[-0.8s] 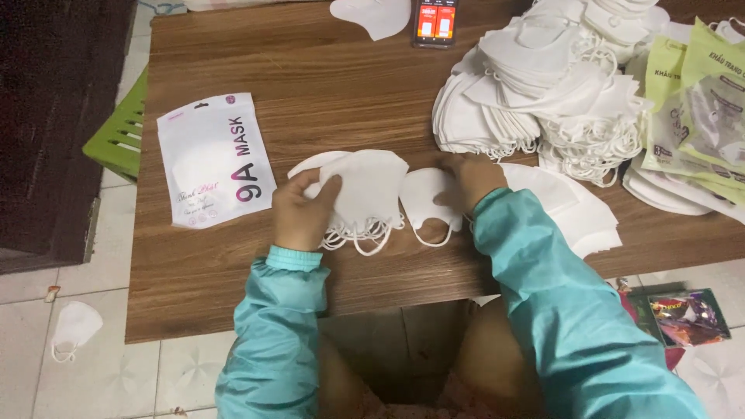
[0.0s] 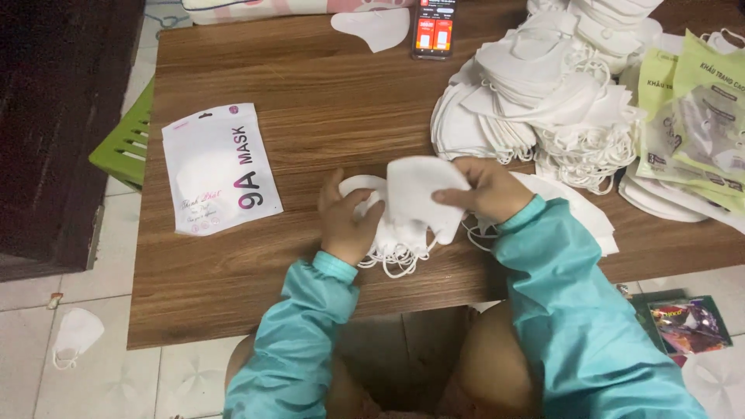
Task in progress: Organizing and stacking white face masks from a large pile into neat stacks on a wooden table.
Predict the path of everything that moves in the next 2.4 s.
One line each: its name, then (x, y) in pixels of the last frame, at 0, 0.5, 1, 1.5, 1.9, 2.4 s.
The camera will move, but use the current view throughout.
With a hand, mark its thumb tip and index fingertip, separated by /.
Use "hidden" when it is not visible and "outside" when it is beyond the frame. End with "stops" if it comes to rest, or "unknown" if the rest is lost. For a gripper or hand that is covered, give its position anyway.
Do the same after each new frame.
stack of white face masks: (375, 219) (393, 224) (398, 217) (327, 176) (332, 179) (377, 207)
white folded face mask: (424, 193) (410, 210) hidden hidden hidden hidden
white folded face mask: (332, 179) (332, 179) (332, 179) (332, 179) (391, 210) (440, 193)
left hand: (380, 202)/(374, 192) (369, 196)/(359, 163) (361, 183)/(368, 183) (289, 170)/(287, 159) (295, 172)/(292, 167) (355, 191)/(352, 186)
right hand: (437, 197)/(443, 188) (420, 210)/(429, 204) (413, 208)/(422, 203) (404, 195)/(407, 183) (385, 219)/(395, 184) (464, 186)/(458, 164)

